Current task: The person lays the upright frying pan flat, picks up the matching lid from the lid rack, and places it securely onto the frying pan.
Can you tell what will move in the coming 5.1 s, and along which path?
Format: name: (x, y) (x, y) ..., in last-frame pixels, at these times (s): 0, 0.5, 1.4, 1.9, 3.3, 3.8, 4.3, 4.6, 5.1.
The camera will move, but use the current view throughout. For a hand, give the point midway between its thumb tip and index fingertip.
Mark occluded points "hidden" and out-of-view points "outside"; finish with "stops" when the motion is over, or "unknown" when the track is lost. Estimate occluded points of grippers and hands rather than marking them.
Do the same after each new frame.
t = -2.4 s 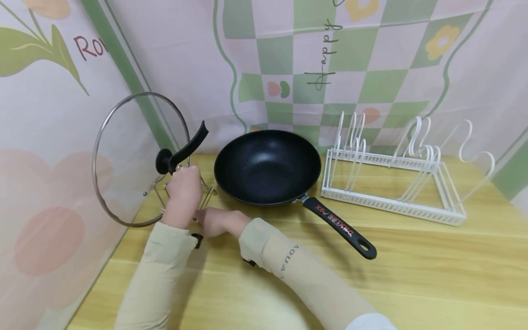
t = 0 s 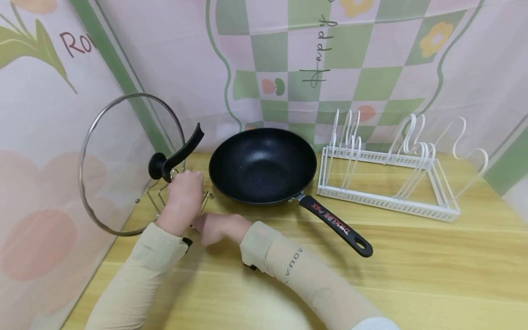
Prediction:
right hand: (214, 235) (210, 233) (206, 231) (208, 237) (219, 207) (220, 162) (212, 158) (204, 158) (204, 157)

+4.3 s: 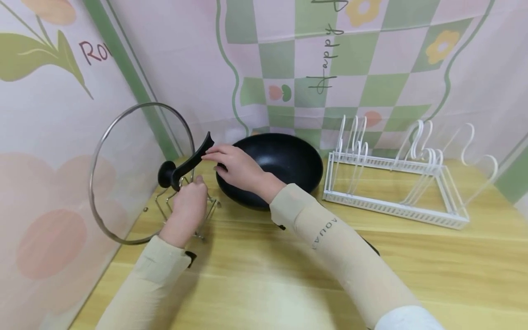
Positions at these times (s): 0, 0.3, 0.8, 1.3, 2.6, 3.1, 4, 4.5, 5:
glass pan lid with black handle: (144, 173) (144, 173) (144, 173) (143, 173) (142, 172) (139, 172) (138, 153) (141, 140) (143, 130)
right hand: (220, 162) (212, 162) (212, 161) (203, 161) (203, 161) (200, 164) (206, 148) (205, 145) (207, 140)

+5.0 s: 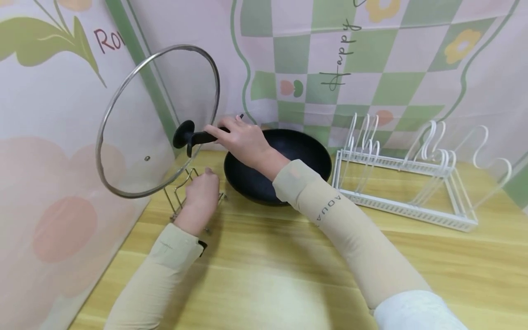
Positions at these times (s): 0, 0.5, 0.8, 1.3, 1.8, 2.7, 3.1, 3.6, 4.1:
glass pan lid with black handle: (159, 121) (163, 111) (170, 108) (180, 103) (199, 98) (222, 94) (228, 94) (235, 91) (247, 94)
left hand: (220, 177) (219, 177) (220, 177) (223, 172) (231, 158) (183, 154) (185, 151) (192, 147) (202, 143)
right hand: (220, 133) (224, 128) (231, 128) (241, 125) (256, 121) (276, 119) (283, 119) (290, 116) (300, 116)

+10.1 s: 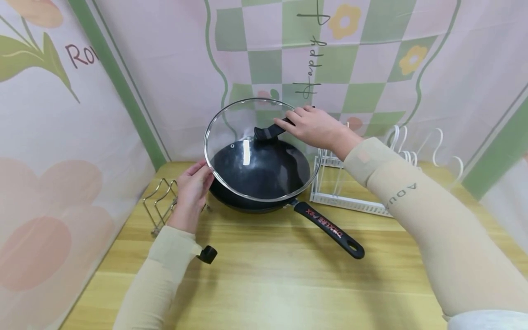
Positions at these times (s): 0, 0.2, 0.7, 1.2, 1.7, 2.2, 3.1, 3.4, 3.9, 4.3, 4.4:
glass pan lid with black handle: (263, 149) (263, 152) (263, 156) (259, 158) (257, 156) (258, 157) (257, 163) stops
left hand: (223, 163) (220, 164) (218, 166) (212, 163) (212, 164) (218, 170) (219, 177) (219, 178) (222, 182) stops
right hand: (297, 123) (295, 124) (291, 124) (288, 125) (285, 124) (287, 125) (282, 133) (283, 135) stops

